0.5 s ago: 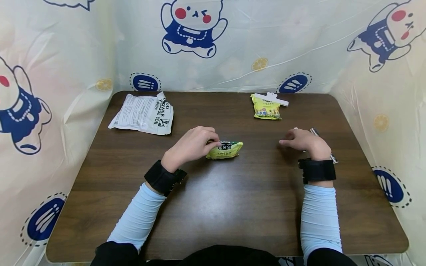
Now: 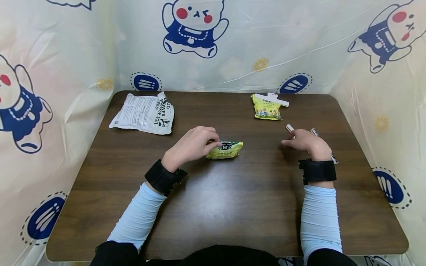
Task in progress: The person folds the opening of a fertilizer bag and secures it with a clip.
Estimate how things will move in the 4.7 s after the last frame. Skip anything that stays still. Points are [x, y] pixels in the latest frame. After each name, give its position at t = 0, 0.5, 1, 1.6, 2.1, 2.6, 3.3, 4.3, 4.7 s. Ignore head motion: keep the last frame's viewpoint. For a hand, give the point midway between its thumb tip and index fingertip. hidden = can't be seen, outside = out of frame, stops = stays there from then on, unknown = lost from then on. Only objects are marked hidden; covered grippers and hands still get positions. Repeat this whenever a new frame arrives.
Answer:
long sealing clip: [292, 131] [289, 135] [285, 135] [281, 138] [279, 140] [267, 139] [258, 141] [253, 144] [252, 143]
right hand: [279, 143] [280, 138] [277, 138] [272, 139] [271, 137] [261, 139] [253, 141] [247, 144] [246, 145]

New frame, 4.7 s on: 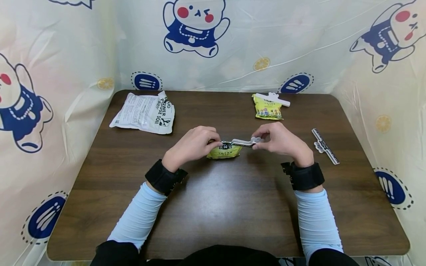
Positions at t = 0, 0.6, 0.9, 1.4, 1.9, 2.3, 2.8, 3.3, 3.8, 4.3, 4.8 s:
long sealing clip: [253, 143] [253, 143] [254, 143] [250, 143] [250, 142] [250, 143] [250, 142] [246, 142] stops
left hand: [214, 146] [212, 144] [212, 145] [214, 145] [212, 146] [210, 145] [210, 144] [211, 144] [211, 144] [205, 142] [209, 143]
right hand: [247, 145] [249, 146] [249, 145] [245, 145] [244, 143] [245, 143] [246, 143] [242, 143] stops

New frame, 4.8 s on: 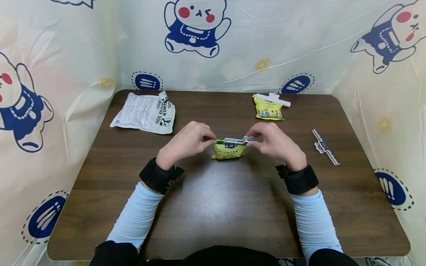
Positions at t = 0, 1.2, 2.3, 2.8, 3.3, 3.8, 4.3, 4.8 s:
small yellow fertilizer bag: [229, 150] [232, 150] [234, 149] [235, 150] [236, 149] [235, 145] stops
long sealing clip: [246, 141] [245, 142] [242, 141] [242, 141] [243, 139] [240, 134] stops
left hand: [210, 143] [209, 143] [213, 142] [214, 142] [213, 139] [214, 154] [218, 164] [220, 166]
right hand: [242, 142] [241, 142] [238, 142] [237, 142] [244, 139] [244, 133] [243, 134] [236, 137]

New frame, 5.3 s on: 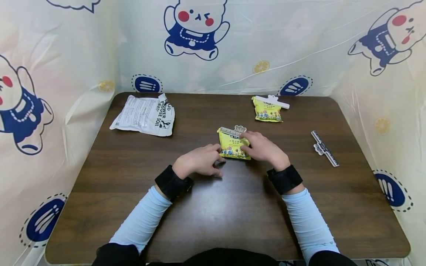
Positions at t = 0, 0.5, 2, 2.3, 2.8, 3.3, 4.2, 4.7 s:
small yellow fertilizer bag: [234, 144] [234, 144] [233, 130] [233, 131] [232, 130] [232, 127] [232, 121] [233, 120]
long sealing clip: [239, 134] [240, 135] [236, 121] [236, 121] [235, 121] [234, 117] [235, 112] [235, 110]
right hand: [234, 143] [229, 152] [226, 150] [224, 147] [222, 148] [223, 143] [225, 138] [226, 136]

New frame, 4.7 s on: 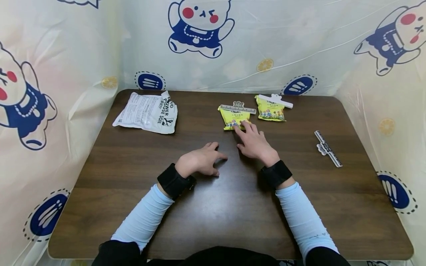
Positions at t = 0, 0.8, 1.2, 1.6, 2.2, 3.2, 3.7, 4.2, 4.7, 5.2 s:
small yellow fertilizer bag: [236, 118] [236, 110] stops
long sealing clip: [238, 109] [238, 101] stops
white and black soil pouch: [147, 113] [147, 113] [147, 113] [147, 113] [147, 112] [165, 121] [183, 129] [183, 130] [191, 134] [207, 144]
left hand: [218, 167] [218, 167] [218, 166] [198, 134] [166, 124] [186, 138] [201, 153] [203, 149] [208, 155] [214, 168]
right hand: [229, 135] [230, 127] [230, 126] [231, 141] [231, 143] unknown

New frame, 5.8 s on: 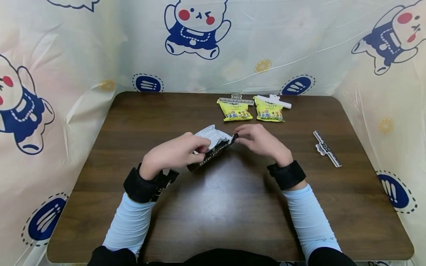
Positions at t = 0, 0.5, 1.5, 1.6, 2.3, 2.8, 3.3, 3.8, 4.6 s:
white and black soil pouch: [210, 146] [212, 137] [215, 139] [214, 139] [215, 143] [215, 144] [215, 145] [215, 146] [216, 149]
left hand: [194, 155] [188, 129] [197, 116] [201, 119] [213, 139] stops
right hand: [229, 140] [236, 133] [230, 133] [229, 133] [229, 129] [232, 133] [230, 140] stops

